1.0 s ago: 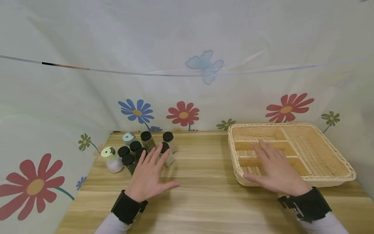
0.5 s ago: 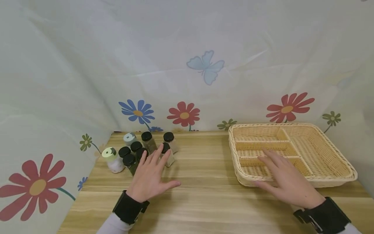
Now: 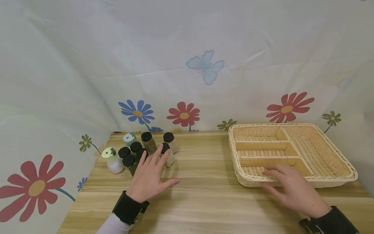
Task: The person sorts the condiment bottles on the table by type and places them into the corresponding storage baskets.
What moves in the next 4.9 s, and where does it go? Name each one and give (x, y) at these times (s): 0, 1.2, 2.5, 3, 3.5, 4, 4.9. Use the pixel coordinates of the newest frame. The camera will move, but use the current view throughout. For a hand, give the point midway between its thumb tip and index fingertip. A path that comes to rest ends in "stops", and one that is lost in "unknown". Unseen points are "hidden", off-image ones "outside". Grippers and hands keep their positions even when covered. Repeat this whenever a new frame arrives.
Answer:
wicker basket with dividers: (289, 153) (289, 153) (256, 170) (247, 171) stops
black-lidded jar of off-white powder: (168, 156) (168, 156) (170, 153) (170, 153) (170, 153) (172, 149) (203, 170)
left hand: (177, 162) (176, 146) (172, 147) (171, 147) (171, 147) (174, 144) (201, 166)
right hand: (263, 178) (263, 178) (225, 202) (216, 203) (213, 203) (211, 187) (205, 168)

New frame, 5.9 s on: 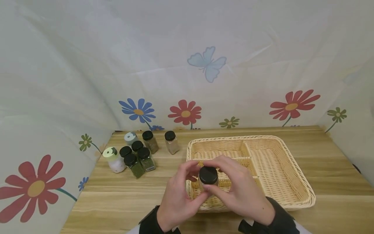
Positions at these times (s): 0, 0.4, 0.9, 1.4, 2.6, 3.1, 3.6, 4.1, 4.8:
black-lidded jar of off-white powder: (208, 179) (210, 177) (224, 168) (247, 155) (275, 141) (276, 140) (275, 141) (270, 145) (268, 149)
left hand: (207, 174) (208, 173) (208, 173) (205, 172) (170, 145) (173, 136) stops
right hand: (205, 173) (209, 171) (223, 159) (245, 145) (275, 132) (277, 132) (276, 133) (270, 137) (268, 142)

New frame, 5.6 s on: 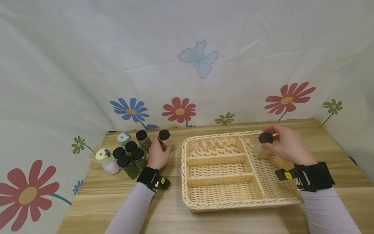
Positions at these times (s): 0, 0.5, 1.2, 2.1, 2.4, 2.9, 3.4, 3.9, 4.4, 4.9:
black-lidded jar of beige powder: (166, 140) (166, 140) (166, 140) (166, 140) (166, 140) (166, 140) (165, 135) (171, 130) (190, 140) (205, 153)
left hand: (170, 139) (171, 140) (170, 140) (170, 140) (170, 139) (170, 140) (171, 135) (178, 132) (194, 142) (209, 155)
right hand: (262, 137) (263, 137) (262, 136) (262, 135) (262, 135) (262, 135) (262, 134) (263, 134) (255, 132) (228, 147)

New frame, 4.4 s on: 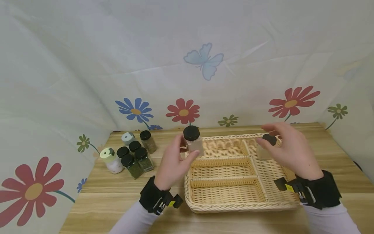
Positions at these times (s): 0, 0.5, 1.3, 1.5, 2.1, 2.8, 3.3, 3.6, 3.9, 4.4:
black-lidded jar of beige powder: (194, 141) (209, 154) (222, 172) (223, 172) (224, 173) (226, 175) (228, 175) (229, 176) (233, 176) (243, 175)
left hand: (198, 143) (213, 157) (225, 173) (226, 174) (227, 174) (228, 174) (228, 173) (229, 173) (224, 172) (189, 142)
right hand: (259, 134) (232, 149) (220, 166) (220, 166) (221, 167) (223, 169) (224, 170) (224, 170) (229, 170) (239, 168)

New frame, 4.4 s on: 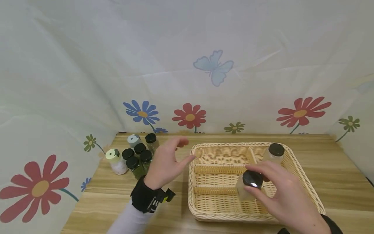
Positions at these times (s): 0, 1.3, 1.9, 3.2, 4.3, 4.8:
black-lidded jar of beige powder: (250, 185) (256, 182) (285, 171) (286, 185) stops
left hand: (195, 148) (155, 151) (155, 152) (155, 154) stops
right hand: (246, 178) (253, 175) (283, 163) (282, 180) stops

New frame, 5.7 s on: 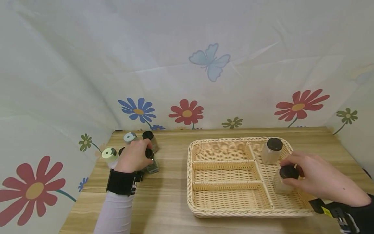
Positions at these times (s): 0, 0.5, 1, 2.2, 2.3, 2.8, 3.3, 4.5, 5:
black-lidded jar of beige powder: (286, 179) (288, 184) (289, 187) stops
black-lidded jar of dried green herbs: (151, 161) (151, 161) (152, 161) (155, 161) (155, 161) (155, 162) (159, 156) (180, 152) (197, 158)
left hand: (156, 154) (157, 154) (157, 155) (159, 156) (159, 156) (159, 157) (163, 152) (183, 145) (200, 152)
right hand: (281, 174) (283, 179) (285, 182) (285, 181) (284, 181) (285, 182) (285, 182) (284, 178) (271, 167)

